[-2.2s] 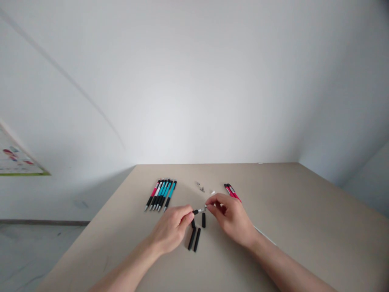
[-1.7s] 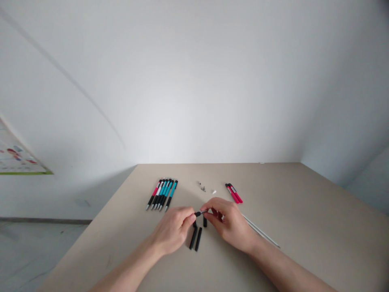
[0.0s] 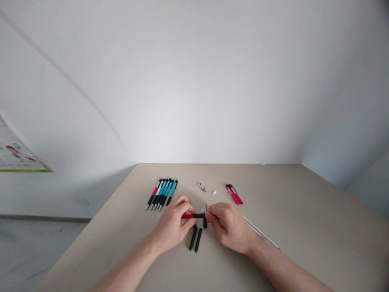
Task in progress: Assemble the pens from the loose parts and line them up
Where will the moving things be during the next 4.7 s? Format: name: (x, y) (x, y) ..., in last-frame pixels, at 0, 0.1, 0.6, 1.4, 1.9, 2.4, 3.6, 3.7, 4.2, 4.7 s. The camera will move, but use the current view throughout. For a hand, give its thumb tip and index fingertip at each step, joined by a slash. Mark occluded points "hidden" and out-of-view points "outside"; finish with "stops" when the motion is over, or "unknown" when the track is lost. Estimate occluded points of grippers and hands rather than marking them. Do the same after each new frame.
pink pen with black grip: (191, 216) (191, 216) (191, 212) (199, 202) (200, 202) (197, 210) (200, 214) (200, 214) (201, 211) (201, 208)
left hand: (194, 217)/(194, 218) (194, 218)/(195, 215) (192, 210)/(194, 206) (184, 195)/(177, 211) (178, 192)/(177, 218) (183, 205)/(169, 224) (190, 206)/(180, 225) (192, 208)/(183, 227) (188, 204)/(183, 225) (190, 206)/(186, 215)
right hand: (209, 214)/(214, 227) (209, 214)/(214, 227) (212, 209)/(214, 221) (217, 200)/(224, 215) (219, 199)/(230, 215) (219, 204)/(229, 220) (220, 206)/(227, 220) (221, 204)/(230, 220) (220, 200)/(233, 218) (220, 198)/(234, 216)

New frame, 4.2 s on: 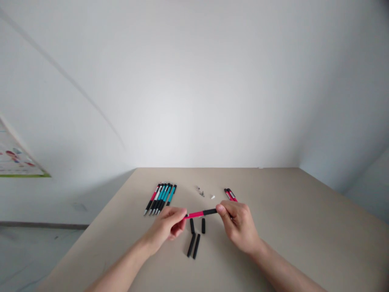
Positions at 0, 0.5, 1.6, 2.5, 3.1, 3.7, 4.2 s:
pink pen with black grip: (196, 214) (197, 211) (147, 192) (151, 195) stops
pink pen barrel with clip: (233, 195) (233, 195) (233, 195) (233, 195) (233, 195) (235, 194) (215, 194)
left hand: (186, 209)/(181, 230) (188, 211)/(184, 219) (147, 193)/(148, 195) (149, 194)/(150, 197) (150, 195)/(151, 198) (150, 195)/(152, 198) (168, 206)/(173, 197)
right hand: (217, 204)/(231, 222) (218, 203)/(232, 220) (204, 214)/(210, 234) (205, 212)/(212, 231) (240, 198)/(240, 202) (240, 197)/(240, 204) (220, 196)/(221, 201)

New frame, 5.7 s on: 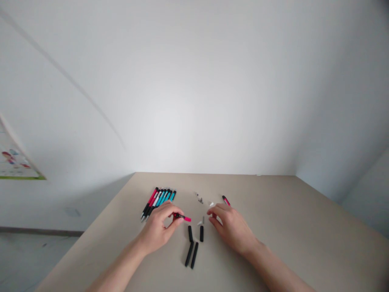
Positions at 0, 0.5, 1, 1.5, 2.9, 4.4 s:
small white plastic pen insert: (200, 223) (200, 223) (200, 223) (200, 223) (200, 214) hidden
right hand: (213, 217)/(207, 216) (207, 221)/(205, 224) (207, 218)/(205, 222) (208, 223)/(206, 226) (205, 213)/(203, 217) (239, 225)/(239, 226)

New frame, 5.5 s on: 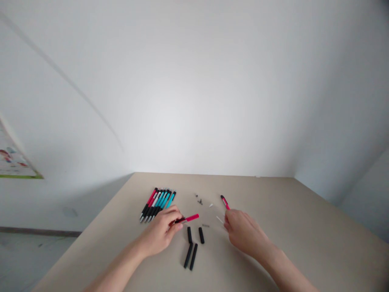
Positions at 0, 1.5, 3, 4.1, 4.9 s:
thin white ink refill: (222, 221) (204, 217) (198, 214) (200, 221) (198, 216)
small metal spring: (205, 225) (205, 225) (210, 213) (208, 221) (204, 215)
left hand: (182, 223)/(181, 230) (182, 222)/(182, 231) (175, 218)/(178, 224) (177, 222)/(179, 228) (175, 219)/(179, 225)
right hand: (231, 222)/(228, 228) (216, 214)/(211, 218) (218, 212)/(214, 217) (217, 219)/(212, 223) (198, 260)/(194, 263)

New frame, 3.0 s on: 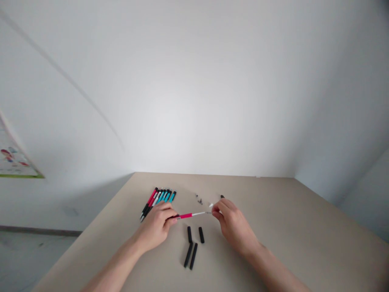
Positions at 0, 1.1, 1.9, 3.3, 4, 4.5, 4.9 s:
small metal spring: (210, 213) (208, 220) (204, 214) hidden hidden hidden hidden
black plastic pen tube: (194, 256) (194, 256) (192, 259) (203, 216) stops
right hand: (217, 211)/(214, 216) (217, 218)/(211, 223) (198, 259)/(193, 262) (206, 212)/(207, 216) (207, 218)/(209, 229) (208, 217)/(209, 228) (207, 215)/(212, 233)

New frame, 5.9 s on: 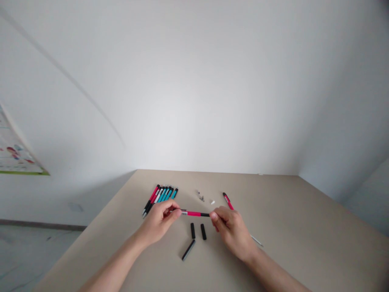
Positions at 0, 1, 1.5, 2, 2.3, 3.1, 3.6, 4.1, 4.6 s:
pink pen barrel with clip: (187, 213) (187, 215) (187, 216) (180, 207) (179, 208) (180, 211) (186, 220) (188, 217) (179, 201)
black plastic pen tube: (206, 215) (205, 217) (205, 217) (198, 206) (196, 207) (198, 212) (201, 219) hidden hidden
black rubber pen grip: (203, 232) (203, 232) (203, 232) (203, 229) (207, 212) (208, 212) (205, 219) (205, 217) (193, 194)
left hand: (182, 211)/(178, 219) (185, 214)/(179, 226) (182, 213)/(181, 219) (174, 204)/(170, 215) (173, 203)/(167, 215) (175, 206)/(167, 219) (184, 216)/(179, 227) (181, 217)/(182, 220) (173, 201)/(173, 205)
right hand: (211, 212)/(219, 229) (209, 213)/(219, 232) (208, 215)/(217, 234) (210, 233)/(208, 234) (212, 217)/(210, 218) (215, 212)/(210, 214) (209, 217)/(204, 220) (209, 215)/(204, 215) (215, 211)/(207, 203)

